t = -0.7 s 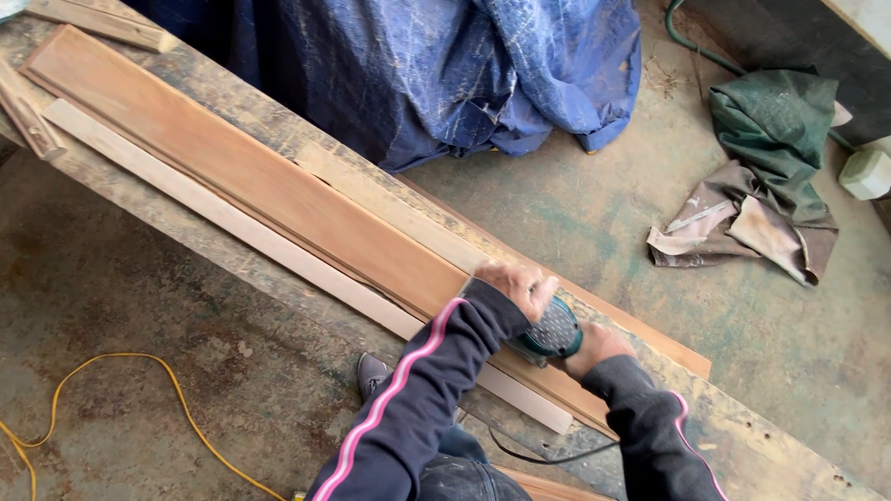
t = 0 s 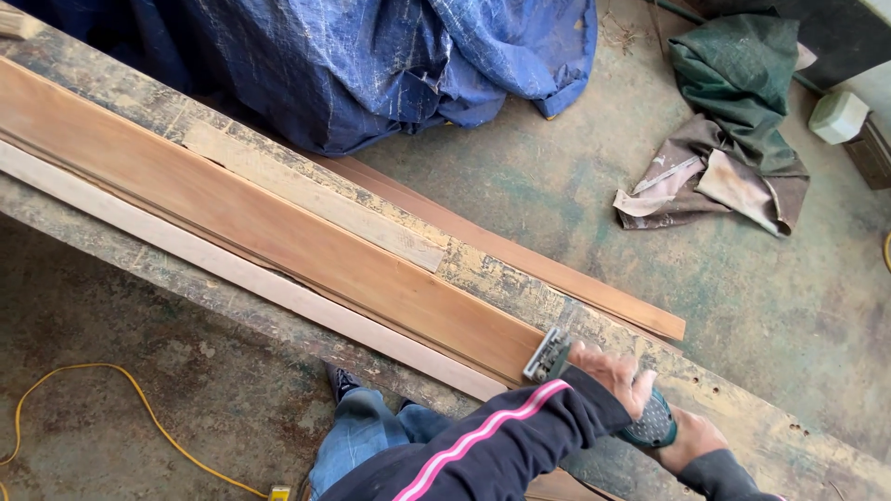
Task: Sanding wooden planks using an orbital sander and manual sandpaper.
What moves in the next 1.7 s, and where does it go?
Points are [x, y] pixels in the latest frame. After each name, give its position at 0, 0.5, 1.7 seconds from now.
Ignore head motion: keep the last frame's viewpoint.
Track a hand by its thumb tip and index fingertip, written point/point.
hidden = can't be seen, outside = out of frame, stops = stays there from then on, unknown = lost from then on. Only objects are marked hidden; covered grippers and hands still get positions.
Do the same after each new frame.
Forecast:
teal electric orbital sander: [643, 416] [590, 385] [332, 245]
left hand: [649, 378]/[628, 379] [591, 343]/[566, 346] [317, 191]/[309, 204]
right hand: [636, 441]/[654, 423] [595, 409]/[604, 382] [339, 283]/[366, 264]

